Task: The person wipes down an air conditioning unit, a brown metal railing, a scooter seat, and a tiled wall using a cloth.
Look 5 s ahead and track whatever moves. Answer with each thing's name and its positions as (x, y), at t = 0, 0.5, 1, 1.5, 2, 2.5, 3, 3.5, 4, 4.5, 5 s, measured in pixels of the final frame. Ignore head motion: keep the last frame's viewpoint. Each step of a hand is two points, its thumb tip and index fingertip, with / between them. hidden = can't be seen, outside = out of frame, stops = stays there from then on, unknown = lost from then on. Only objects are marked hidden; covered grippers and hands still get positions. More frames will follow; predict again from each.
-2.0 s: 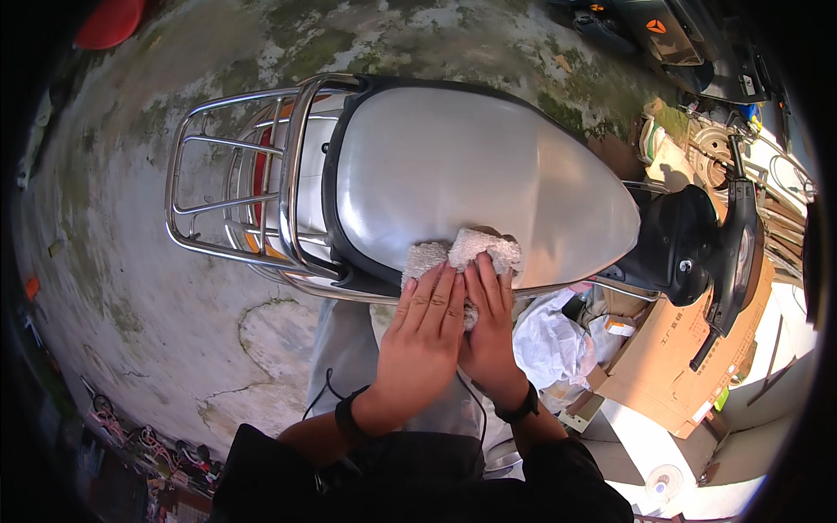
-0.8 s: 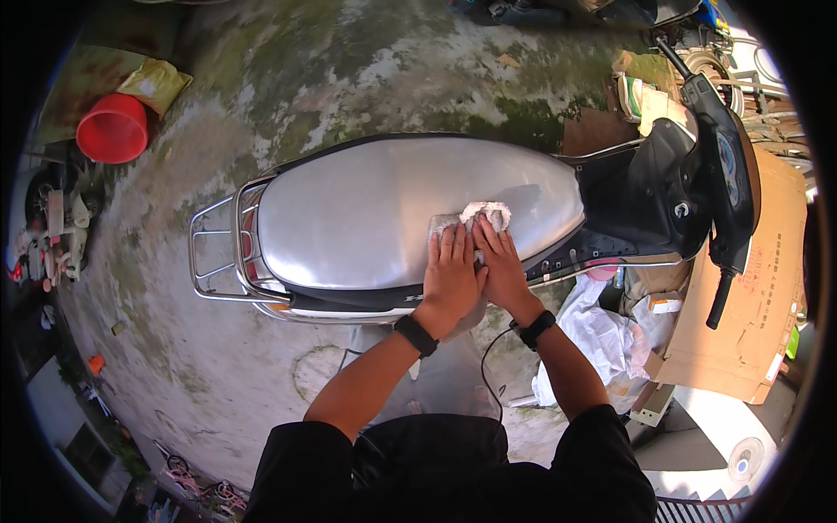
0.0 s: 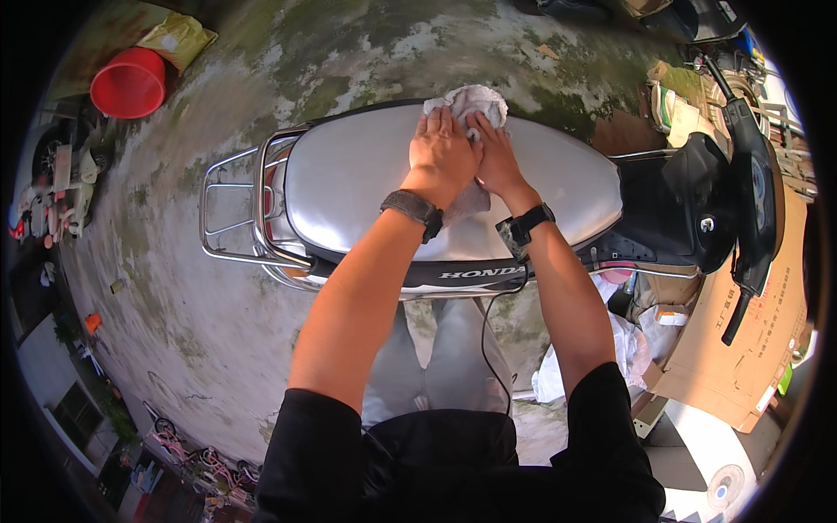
light gray cloth: (468, 115) (403, 168) (345, 195) (292, 177) (319, 237) (345, 271) (388, 280) (406, 373) (471, 446) (508, 495) (555, 487)
left hand: (477, 145)/(453, 121) (416, 217)/(389, 186) (354, 252)/(326, 213) (296, 196)/(296, 170) (313, 283)/(310, 256) (314, 294)/(324, 283) (380, 295)/(391, 285) (379, 373)/(424, 370) (470, 438)/(484, 441) (507, 499)/(515, 493) (554, 490)/(562, 488)
right hand: (467, 146)/(467, 118) (418, 206)/(410, 168) (350, 230)/(352, 189) (292, 184)/(291, 151) (317, 271)/(312, 247) (308, 289)/(326, 271) (379, 292)/(395, 289) (407, 373)/(414, 369) (458, 453)/(472, 447) (506, 490)/(510, 490) (547, 486)/(556, 484)

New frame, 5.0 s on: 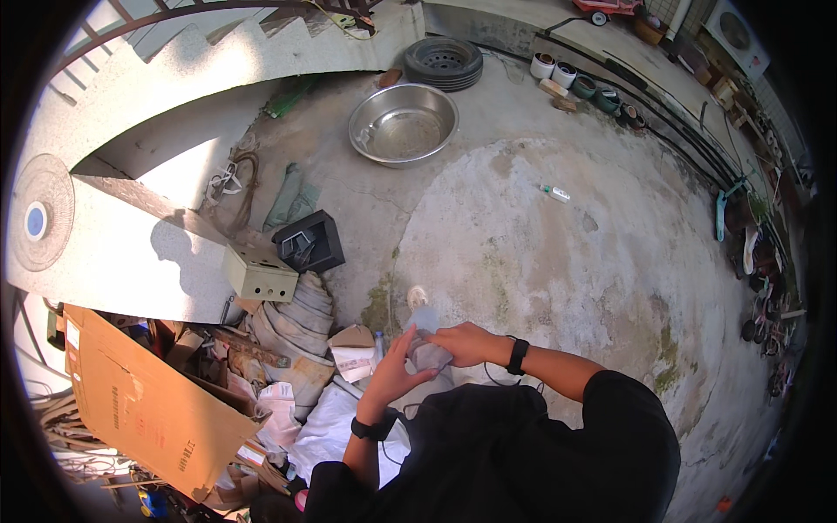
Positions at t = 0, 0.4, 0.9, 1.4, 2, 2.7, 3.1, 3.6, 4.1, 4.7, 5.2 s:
light gray cloth: (430, 353) (522, 169) (459, 107) (485, 31) outside outside outside outside outside outside outside
left hand: (431, 371)/(416, 328) (517, 182)/(516, 154) (449, 111)/(450, 102) (477, 37)/(480, 25) (395, 1)/outside outside outside outside outside outside outside
right hand: (446, 360)/(427, 338) (536, 182)/(531, 152) (473, 115)/(458, 100) (499, 39)/(482, 24) (413, 0)/outside outside outside outside outside outside outside

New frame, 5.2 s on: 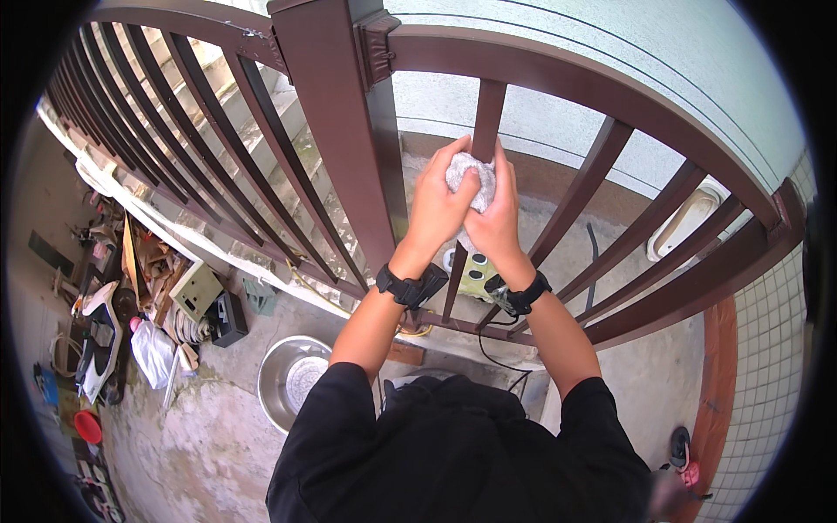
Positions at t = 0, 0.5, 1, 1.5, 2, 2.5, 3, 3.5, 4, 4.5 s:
light gray cloth: (471, 180) (460, 241) (477, 284) (604, 119) (542, 67) (706, 153) (738, 180) (586, 76) (700, 151) (632, 198)
left hand: (471, 176)/(462, 142) (460, 243)/(456, 211) (476, 289)/(462, 254) (582, 179)/(641, 164) (533, 105)/(547, 40) (699, 168)/(716, 125) (728, 188)/(743, 154) (582, 102)/(592, 43) (689, 173)/(714, 129) (628, 244)/(663, 216)
right hand: (461, 191)/(498, 140) (455, 252)/(472, 213) (489, 301)/(487, 257) (602, 160)/(631, 118) (543, 107)/(556, 75) (693, 169)/(707, 150) (730, 194)/(743, 176) (573, 115)/(601, 68) (695, 183)/(715, 154) (606, 239)/(643, 205)

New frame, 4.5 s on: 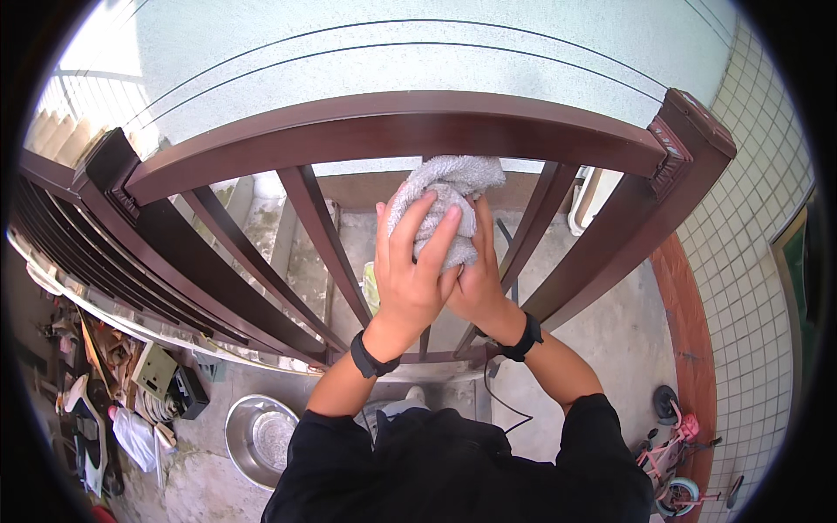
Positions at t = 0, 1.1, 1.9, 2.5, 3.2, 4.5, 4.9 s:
light gray cloth: (442, 207) (465, 259) (440, 299) (433, 241) (405, 296) (545, 282) (595, 240)
left hand: (456, 259)/(467, 220) (479, 288)/(454, 221) (449, 327)/(440, 287) (446, 272)/(433, 222) (406, 312)/(407, 285) (529, 308)/(544, 284) (566, 278)/(595, 247)
right hand: (431, 258)/(464, 209) (463, 286)/(469, 238) (432, 333)/(444, 310) (434, 283)/(442, 243) (413, 330)/(411, 304) (541, 308)/(568, 276) (582, 263)/(610, 234)

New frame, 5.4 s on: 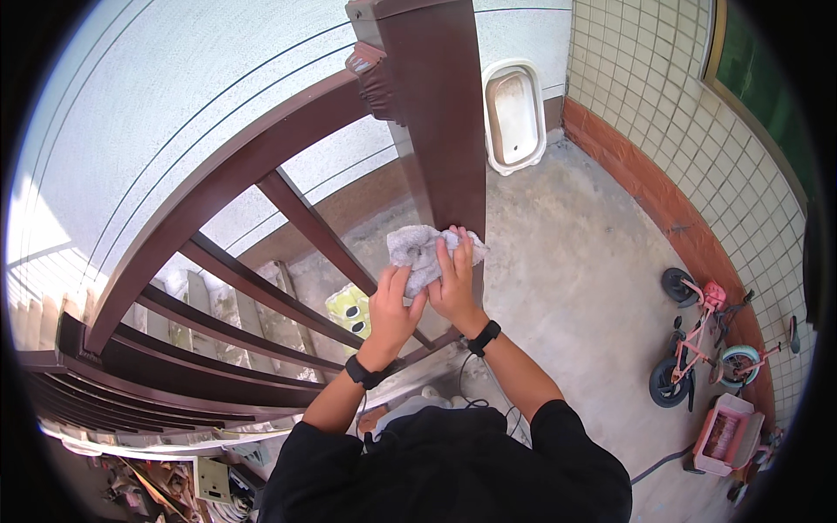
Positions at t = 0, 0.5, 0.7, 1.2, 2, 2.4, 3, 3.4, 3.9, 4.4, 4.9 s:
light gray cloth: (429, 255) (494, 212) (462, 255) (437, 142) (450, 232) (455, 198) (453, 170) (437, 184) (438, 221) (521, 180) (507, 233)
left hand: (423, 290)/(414, 260) (479, 258)/(493, 219) (455, 291)/(454, 263) (437, 199)/(421, 162) (452, 269)/(435, 236) (458, 242)/(438, 207) (452, 219)/(433, 180) (441, 233)/(421, 193) (446, 263)/(426, 229) (519, 234)/(509, 202) (501, 271)/(498, 245)
right hand: (438, 271)/(440, 237) (469, 229)/(483, 198) (465, 265)/(474, 231) (459, 177)/(464, 114) (468, 247)/(473, 207) (476, 221)/(481, 166) (475, 192)/(473, 132) (461, 201)/(458, 146) (469, 237)/(446, 198) (502, 177)/(547, 137) (502, 233)/(532, 197)

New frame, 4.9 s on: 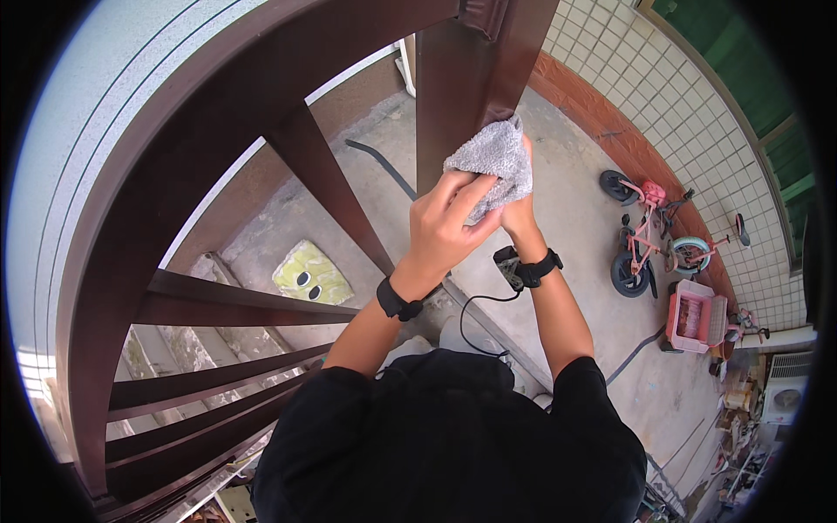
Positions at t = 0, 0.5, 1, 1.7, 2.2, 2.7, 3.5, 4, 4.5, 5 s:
light gray cloth: (492, 166) (472, 172) (387, 223) (457, 270) (536, 244) (533, 178) (466, 76) (538, 122) (482, 19) (506, 83)
left hand: (496, 207)/(495, 182) (472, 231)/(461, 206) (415, 297)/(364, 250) (485, 307)/(441, 286) (550, 252)/(496, 247) (556, 200)/(552, 187) (548, 97)/(518, 52) (587, 148)/(585, 112) (570, 45)/(549, 9) (551, 94)/(552, 67)
right hand: (482, 166)/(506, 124) (472, 172)/(501, 120) (401, 250)/(420, 151) (480, 264)/(433, 215) (566, 198)/(513, 125) (571, 147)/(553, 89) (529, 101)/(459, 71) (586, 127)/(524, 104) (497, 46)/(434, 24) (512, 94)/(468, 98)

